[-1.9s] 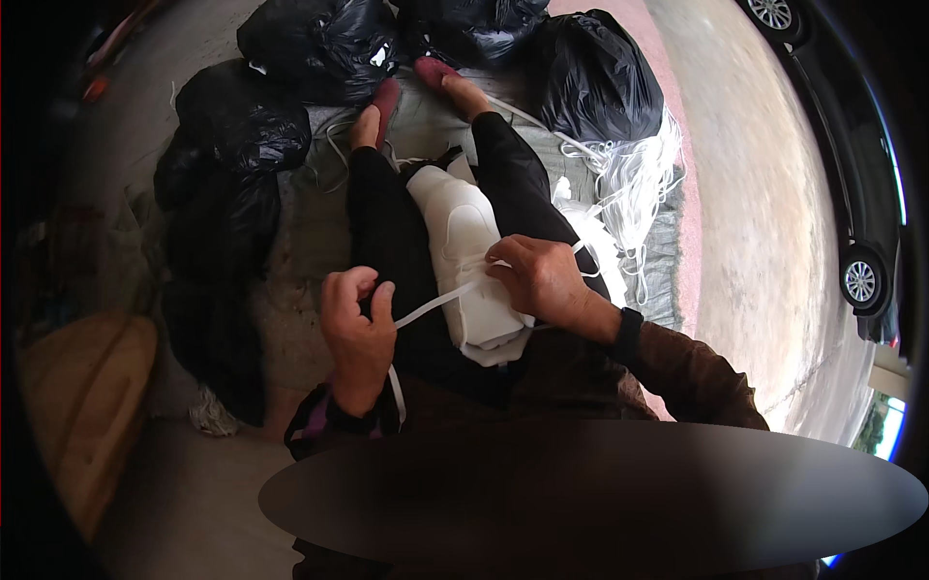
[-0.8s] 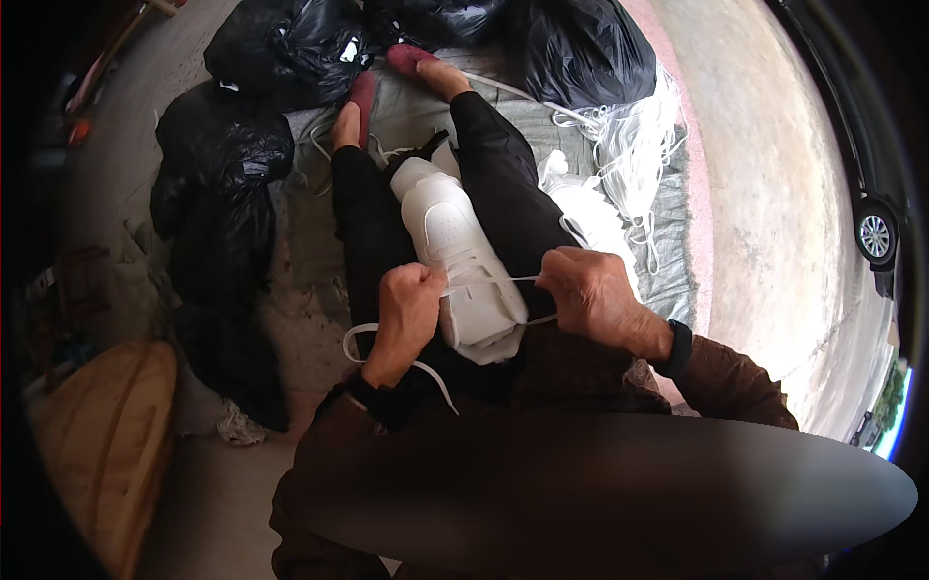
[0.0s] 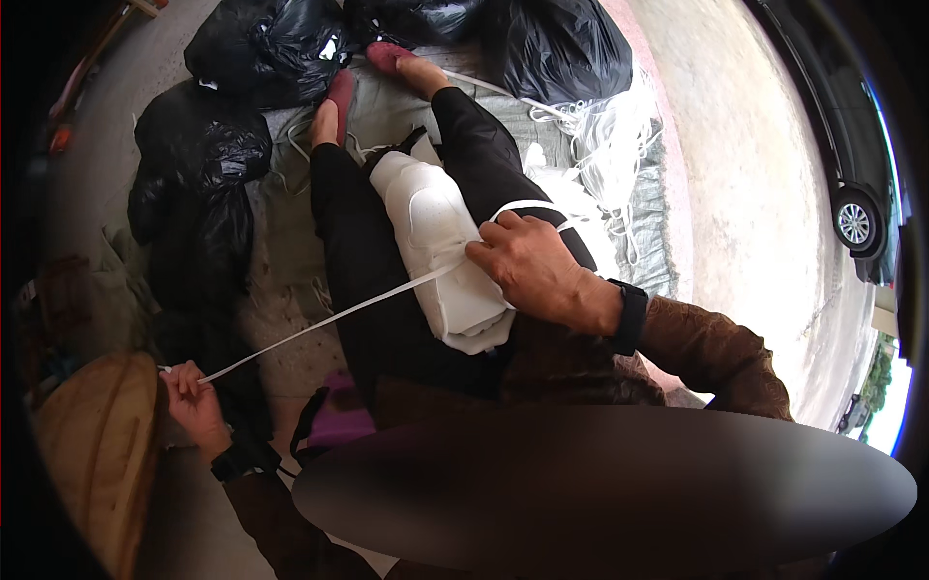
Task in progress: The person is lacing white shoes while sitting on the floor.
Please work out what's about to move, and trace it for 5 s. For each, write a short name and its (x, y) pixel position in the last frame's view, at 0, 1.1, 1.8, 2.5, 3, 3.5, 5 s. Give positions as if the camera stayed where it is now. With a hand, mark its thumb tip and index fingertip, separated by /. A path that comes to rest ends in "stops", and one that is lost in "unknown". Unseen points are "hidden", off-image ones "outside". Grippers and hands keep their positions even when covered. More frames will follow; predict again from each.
white shoelace: (447, 267) (452, 270) (455, 259) (458, 252) (427, 276) (454, 252) (430, 271)
left hand: (165, 367)/(173, 370) (417, 282)/(413, 280) (427, 288)/(423, 275) (442, 324)/(441, 296) (497, 364)/(493, 341) (484, 331)/(493, 318) (441, 321)/(481, 318)
right hand: (494, 263)/(482, 251) (489, 253)/(488, 248) (494, 269)/(496, 252) (505, 275)/(497, 263) (487, 312)/(479, 308) (508, 266)/(492, 246) (473, 284)/(463, 277)

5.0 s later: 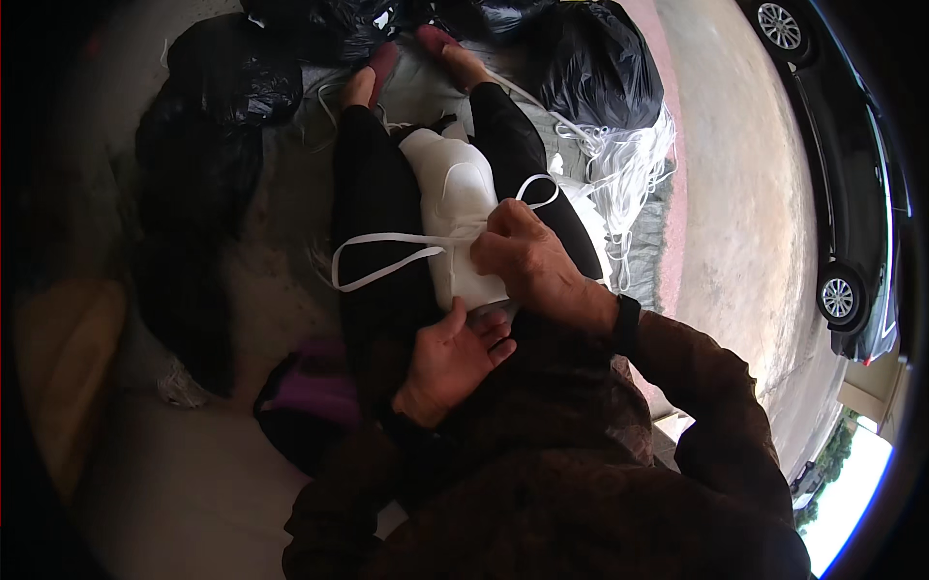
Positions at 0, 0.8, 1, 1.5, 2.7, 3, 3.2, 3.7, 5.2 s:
white shoelace: (450, 242) (460, 239) (475, 240) (459, 245) (437, 254) (458, 246) (450, 247) (442, 271) (423, 263)
left hand: (451, 294)/(491, 298) (432, 292)/(500, 303) (217, 301)/(213, 318) (338, 244)/(362, 263) (428, 284)/(424, 232) (450, 273)/(442, 194) (439, 280)/(419, 207) (430, 282)/(406, 217) (150, 296)/(161, 296)
right hand: (488, 264)/(482, 254) (466, 299)/(460, 280) (405, 425)/(411, 409) (399, 525)/(397, 508) (445, 265)/(443, 242) (717, 207)/(730, 201) (567, 246)/(584, 228) (458, 255)/(454, 228) (497, 334)/(497, 342)

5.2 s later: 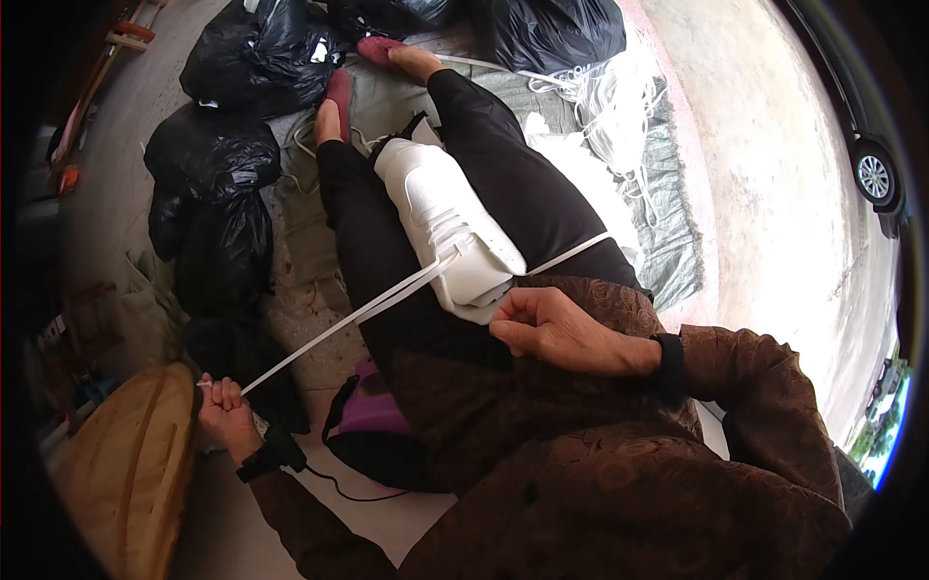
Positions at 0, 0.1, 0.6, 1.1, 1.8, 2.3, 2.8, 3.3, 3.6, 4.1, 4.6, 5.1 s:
white shoelace: (438, 262) (443, 261) (451, 251) (449, 228) (451, 242) (454, 236) (459, 230) (458, 248) (493, 234) (465, 249) (475, 233) (465, 242)
left hand: (202, 366)/(212, 363) (209, 378)/(217, 370) (434, 256)/(430, 256) (459, 247)/(454, 249) (445, 253)/(441, 259) (458, 245)/(455, 249) (466, 244)/(445, 224) (457, 242)/(446, 230) (388, 288)/(365, 267) (377, 361)/(373, 363) (463, 271)/(456, 246) (458, 273)/(443, 242)
right hand: (500, 322)/(507, 328) (493, 306)/(497, 318) (492, 270)/(497, 293) (486, 278)/(491, 299) (489, 274)/(491, 291) (488, 274)/(490, 291) (490, 288)/(500, 309) (489, 241)/(492, 229) (700, 74)/(707, 79) (507, 218)/(501, 197) (546, 165)/(546, 161) (486, 172)/(487, 165)

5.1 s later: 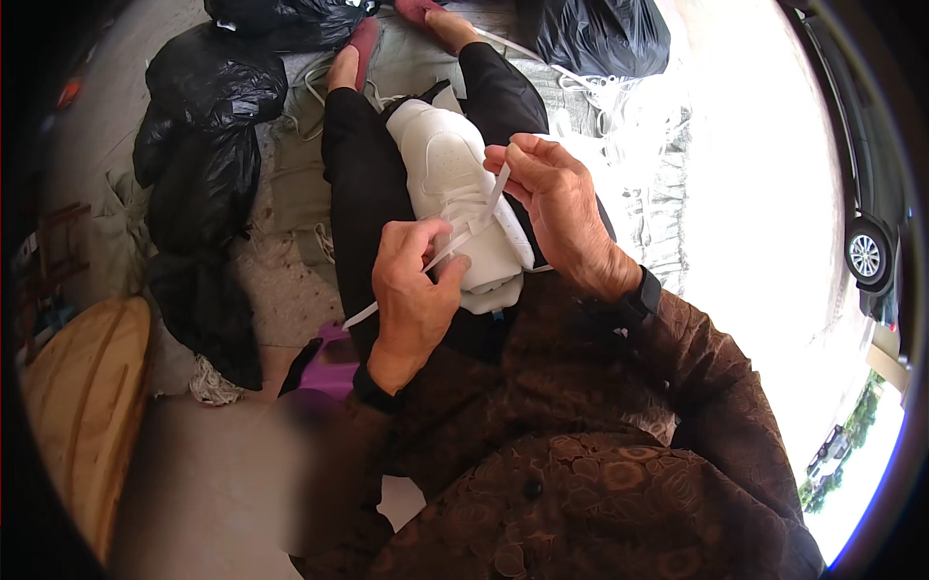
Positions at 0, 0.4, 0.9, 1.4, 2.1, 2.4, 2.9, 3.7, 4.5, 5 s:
white shoelace: (473, 226) (474, 225) (473, 226) (471, 231) (471, 227) (478, 220) (475, 219) (468, 224) (470, 216) (441, 227)
left hand: (459, 258)/(450, 221) (449, 272)/(441, 256) (217, 322)/(228, 319) (436, 256)/(425, 257) (196, 328)/(199, 334) (412, 278)/(410, 276) (435, 245)/(431, 241) (438, 242)/(429, 246) (433, 257)/(413, 223) (435, 257)/(400, 219)
right hand: (515, 157)/(511, 150) (516, 232)/(510, 218) (572, 176)/(565, 177) (523, 197)/(517, 189) (686, 138)/(669, 139) (618, 182)/(608, 184) (537, 232)/(541, 226) (507, 228)/(509, 216) (516, 234)/(513, 225) (453, 254)/(453, 238)

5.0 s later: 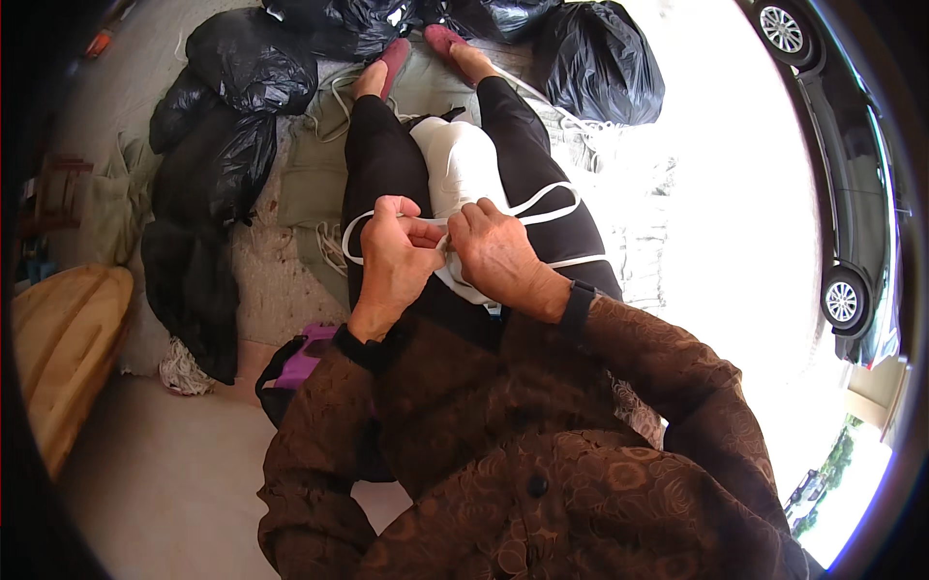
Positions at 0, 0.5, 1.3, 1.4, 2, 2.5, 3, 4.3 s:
white shoe upper: (475, 206) (480, 197) (464, 213) (475, 211) (475, 209) (457, 197) (464, 186) (476, 208)
white shoelace: (453, 222) (474, 220) (461, 244) (472, 241) (483, 228) (519, 224) (529, 214) (482, 230)
left hand: (444, 247)/(418, 210) (505, 330)/(494, 316) (318, 301)/(309, 313) (338, 268)/(332, 264) (221, 243)/(243, 251) (310, 221)/(323, 241) (433, 243)/(440, 242) (461, 247)/(456, 235)
right hand: (460, 249)/(462, 234) (477, 361)/(493, 346) (528, 252)/(531, 239) (534, 255)/(535, 243) (513, 240)/(518, 233) (469, 243)/(478, 229) (476, 228)/(482, 218) (522, 268)/(521, 242)

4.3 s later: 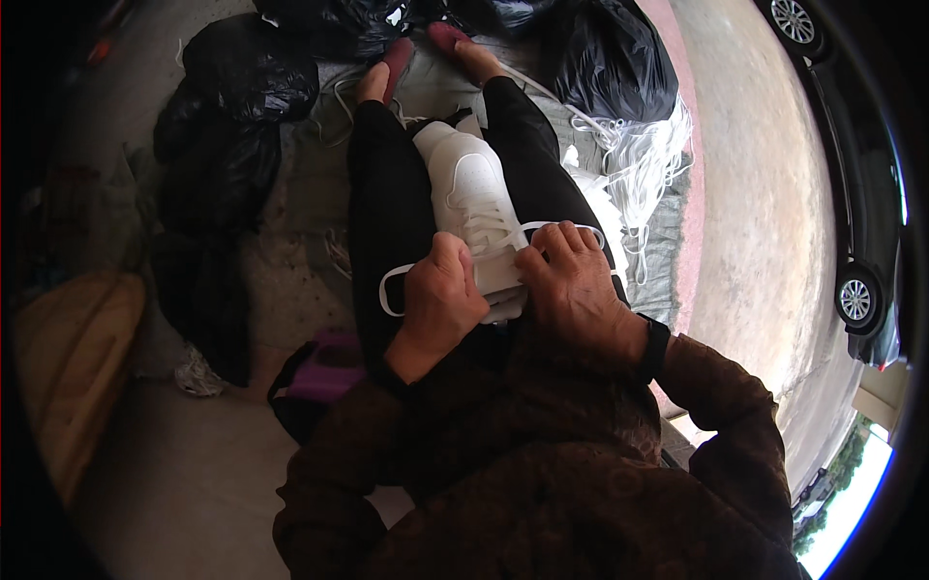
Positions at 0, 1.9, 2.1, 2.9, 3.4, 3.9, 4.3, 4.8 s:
white shoelace: (488, 246) (481, 253) (496, 257) (492, 257) (485, 261) (479, 263) (484, 252) (476, 233)
left hand: (467, 263)/(461, 253) (505, 366)/(497, 372) (524, 353)/(501, 384) (434, 265)/(415, 238) (251, 238)/(260, 267) (447, 282)/(442, 278) (465, 270)/(460, 251) (441, 267)/(453, 255)
right hand: (529, 284)/(528, 259) (481, 398)/(486, 401) (686, 210)/(684, 227) (561, 277)/(572, 266) (540, 268)/(545, 261) (523, 273)/(533, 269) (521, 273)/(533, 266) (511, 249)/(513, 234)

